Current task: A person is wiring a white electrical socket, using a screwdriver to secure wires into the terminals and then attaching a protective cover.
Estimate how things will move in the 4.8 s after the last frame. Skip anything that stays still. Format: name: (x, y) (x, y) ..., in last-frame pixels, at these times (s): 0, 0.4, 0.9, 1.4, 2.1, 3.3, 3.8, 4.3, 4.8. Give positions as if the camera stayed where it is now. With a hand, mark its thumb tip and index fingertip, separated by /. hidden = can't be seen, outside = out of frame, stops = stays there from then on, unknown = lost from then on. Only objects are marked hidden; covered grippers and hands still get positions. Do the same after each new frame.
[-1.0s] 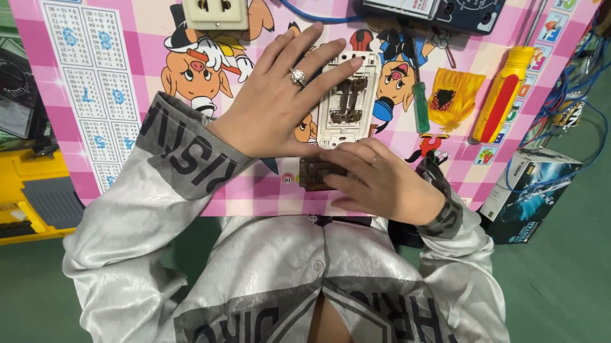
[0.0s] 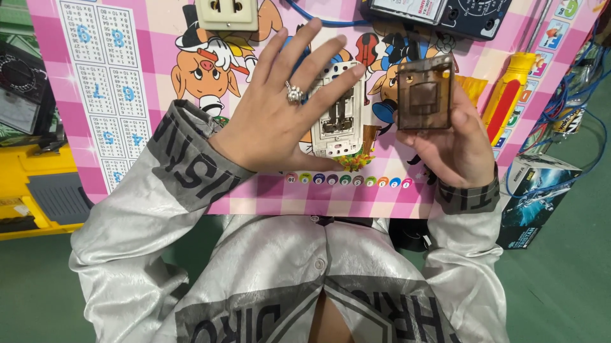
white electrical socket base: (337, 109) (337, 109) (333, 132) (332, 130) (332, 130) (334, 138) stops
translucent brown protective cover: (424, 93) (432, 113) (420, 113) (348, 142) (336, 139) (339, 144) (343, 145) (340, 144) (425, 145)
left hand: (352, 170)/(359, 70) (330, 172)/(358, 83) (313, 178)/(343, 83) (308, 169)/(327, 90) (311, 170)/(329, 91) (329, 165)/(347, 99) (323, 167)/(340, 96) (318, 176)/(341, 97) (315, 176)/(345, 96)
right hand: (451, 115)/(425, 77) (456, 124)/(424, 88) (398, 149)/(420, 80) (331, 163)/(354, 116) (321, 162)/(340, 113) (333, 166)/(349, 119) (336, 167)/(351, 123) (333, 163)/(349, 125) (436, 125)/(425, 116)

